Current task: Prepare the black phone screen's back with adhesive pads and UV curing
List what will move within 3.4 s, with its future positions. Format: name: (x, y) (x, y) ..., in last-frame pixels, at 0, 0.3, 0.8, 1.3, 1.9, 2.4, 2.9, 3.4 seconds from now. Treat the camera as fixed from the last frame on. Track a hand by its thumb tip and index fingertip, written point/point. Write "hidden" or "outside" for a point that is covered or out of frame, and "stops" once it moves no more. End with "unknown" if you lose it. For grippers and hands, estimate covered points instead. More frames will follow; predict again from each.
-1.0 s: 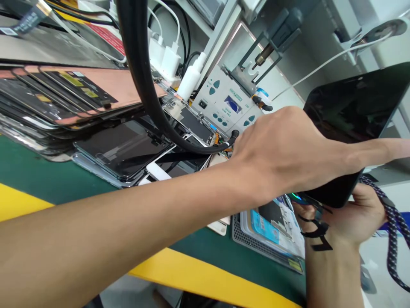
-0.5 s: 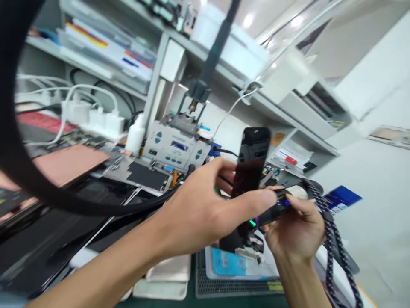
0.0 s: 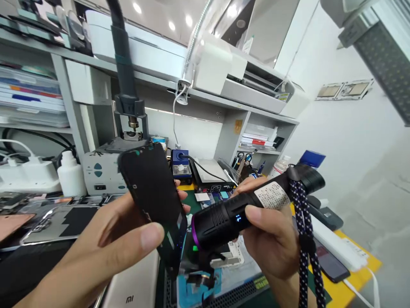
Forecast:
black phone screen: (157, 201) (162, 203) (169, 208) (142, 210) (161, 207) (146, 198) (170, 205) (167, 204)
black UV flashlight with lanyard: (256, 207) (256, 204) (225, 204) (219, 206) (213, 207) (235, 194) (244, 198) (263, 222)
left hand: (171, 215)/(178, 188) (175, 201)/(184, 192) (185, 207)/(170, 202) (158, 218)/(146, 235) (175, 201)/(165, 199) (147, 178)/(156, 197) (169, 193)/(164, 191) (161, 189)/(152, 198)
right hand: (250, 210)/(248, 190) (250, 201)/(246, 185) (229, 191)/(222, 191) (214, 203)/(218, 196) (213, 195)/(214, 196) (241, 176)/(241, 187) (236, 195)/(236, 188) (226, 218)/(234, 205)

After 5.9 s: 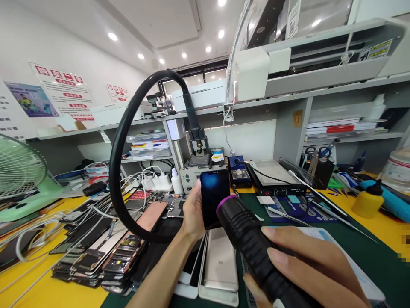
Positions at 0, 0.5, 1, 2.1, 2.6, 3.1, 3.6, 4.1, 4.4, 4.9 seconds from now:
black phone screen: hidden (212, 197) (211, 198) (201, 193) (200, 193) (208, 196) (228, 199) (233, 193) (223, 188) (215, 183)
black UV flashlight with lanyard: (266, 265) (303, 235) (277, 191) (251, 181) (246, 174) stops
right hand: (267, 269)/(266, 257) (263, 223)/(269, 203) (267, 191)/(273, 196) (244, 183)/(247, 180) (239, 179)/(242, 178) (237, 226)/(224, 211) (242, 203)/(245, 220) (252, 217)/(247, 221) (240, 225)/(240, 199) (241, 228)/(234, 213)

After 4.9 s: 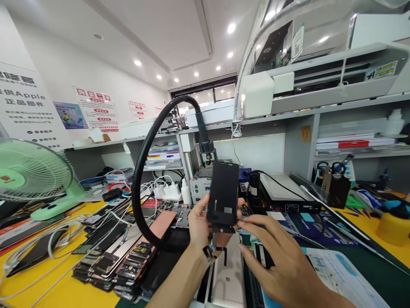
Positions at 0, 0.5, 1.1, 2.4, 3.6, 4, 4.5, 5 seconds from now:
black phone screen: (224, 195) (232, 200) (234, 199) (237, 201) (240, 204) (243, 206) (245, 207) (253, 199)
left hand: (211, 194)/(237, 196) (220, 198)/(250, 204) (219, 202)/(246, 203) (224, 201)/(243, 198) (225, 203)/(241, 198) (230, 206)/(243, 205) (231, 203)/(244, 208) (245, 213)/(249, 205)
right hand: (249, 242)/(242, 226) (253, 240)/(252, 234) (250, 236)/(255, 238) (246, 228)/(252, 238) (243, 226)/(247, 243) (244, 221)/(245, 238) (245, 220)/(240, 231) (253, 213)/(243, 214)

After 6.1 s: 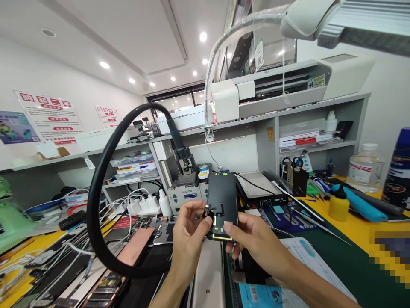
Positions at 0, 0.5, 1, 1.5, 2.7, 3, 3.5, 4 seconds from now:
black phone screen: (222, 205) (223, 204) (222, 203) (214, 219) (223, 249) (226, 257) (237, 256) (238, 258)
left hand: (210, 215)/(204, 205) (209, 215)/(208, 217) (196, 221)/(203, 214) (206, 215)/(208, 223) (228, 230)/(235, 242) (226, 227)/(255, 276) (216, 221)/(266, 256) (213, 228)/(255, 238)
right hand: (223, 221)/(219, 228) (223, 219)/(221, 226) (224, 221)/(218, 226) (219, 237)/(217, 241) (237, 212)/(230, 200) (233, 225)/(235, 236) (241, 220)/(243, 232) (235, 219)/(243, 231)

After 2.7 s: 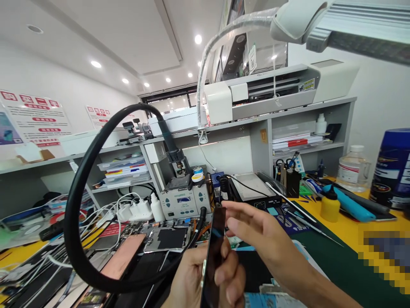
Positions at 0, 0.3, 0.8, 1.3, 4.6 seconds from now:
black phone screen: (214, 258) (216, 268) (228, 266) (230, 268) (231, 272)
left hand: (220, 237)/(226, 251) (218, 234)/(247, 287) (207, 228)/(259, 264) (204, 236)/(247, 245) unknown
right hand: (228, 219)/(222, 205) (224, 233)/(227, 245) (232, 228)/(234, 239) (226, 226)/(235, 238) (224, 223)/(231, 244)

